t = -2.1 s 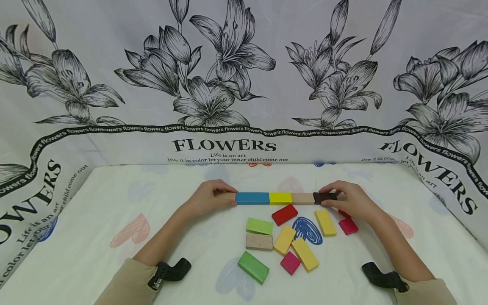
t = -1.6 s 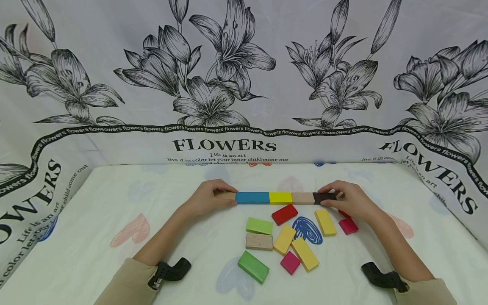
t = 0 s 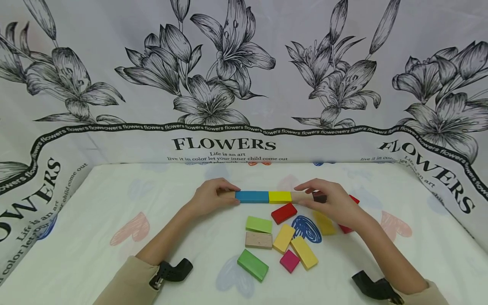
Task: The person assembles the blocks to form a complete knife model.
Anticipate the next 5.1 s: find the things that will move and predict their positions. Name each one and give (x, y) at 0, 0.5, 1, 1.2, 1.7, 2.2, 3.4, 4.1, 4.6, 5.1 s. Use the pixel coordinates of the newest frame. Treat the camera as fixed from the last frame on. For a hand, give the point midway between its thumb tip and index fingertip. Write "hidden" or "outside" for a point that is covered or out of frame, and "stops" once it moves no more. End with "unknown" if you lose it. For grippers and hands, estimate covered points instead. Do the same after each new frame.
red rectangular block: (284, 213) (284, 213) (285, 213) (287, 216) (288, 215) (286, 201) (264, 199) (259, 205) stops
right hand: (293, 197) (284, 204) (278, 216) (279, 217) (280, 217) (279, 203) (256, 201) (251, 206) (250, 209) (250, 210)

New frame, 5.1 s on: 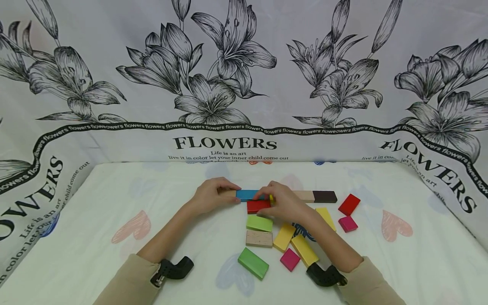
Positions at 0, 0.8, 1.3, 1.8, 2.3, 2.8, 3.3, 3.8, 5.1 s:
right hand: (251, 209) (253, 209) (253, 207) (252, 218) (255, 225) (255, 223) (255, 220) (256, 219) (244, 222)

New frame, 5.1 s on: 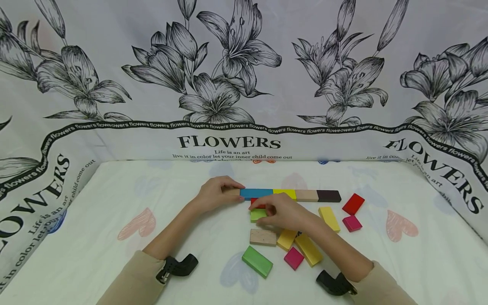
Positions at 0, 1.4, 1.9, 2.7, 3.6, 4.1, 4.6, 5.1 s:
right hand: (248, 220) (256, 234) (255, 231) (247, 230) (252, 230) (244, 247) (243, 262) (242, 265)

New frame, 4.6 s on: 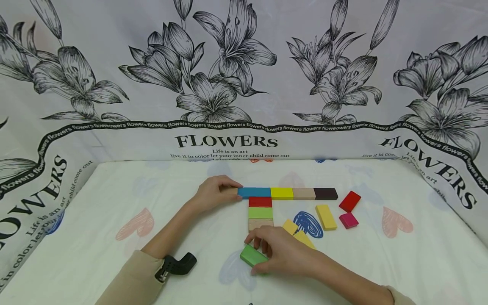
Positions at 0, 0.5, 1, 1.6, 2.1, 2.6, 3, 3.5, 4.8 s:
darker green block: (255, 258) (254, 259) (255, 257) (256, 231) (261, 217) (271, 206) (279, 199) (283, 197) (285, 203)
right hand: (241, 260) (240, 262) (240, 261) (243, 233) (249, 218) (260, 209) (270, 201) (273, 200) (275, 204)

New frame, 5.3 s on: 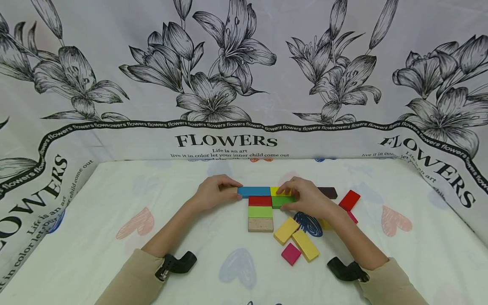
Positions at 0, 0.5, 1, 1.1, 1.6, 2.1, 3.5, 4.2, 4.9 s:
yellow rectangular block: (286, 230) (286, 230) (286, 230) (286, 230) (287, 231) (287, 230) (286, 203) (286, 209) (285, 212)
right hand: (275, 202) (275, 202) (283, 208) (282, 214) (279, 233) (279, 235) (279, 205) (278, 211) (277, 215)

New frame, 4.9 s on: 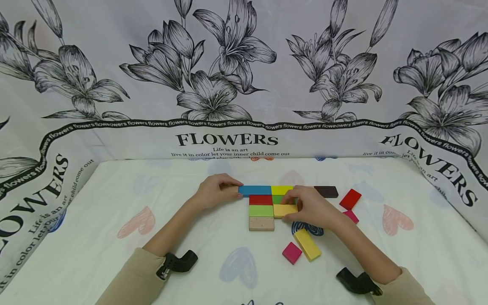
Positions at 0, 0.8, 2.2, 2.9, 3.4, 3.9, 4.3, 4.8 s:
yellow rectangular block: hidden hidden (328, 215) (324, 214) (325, 214) (310, 207) (302, 207) (293, 211)
right hand: (277, 214) (278, 212) (319, 214) (315, 217) (314, 216) (301, 209) (292, 208) (282, 215)

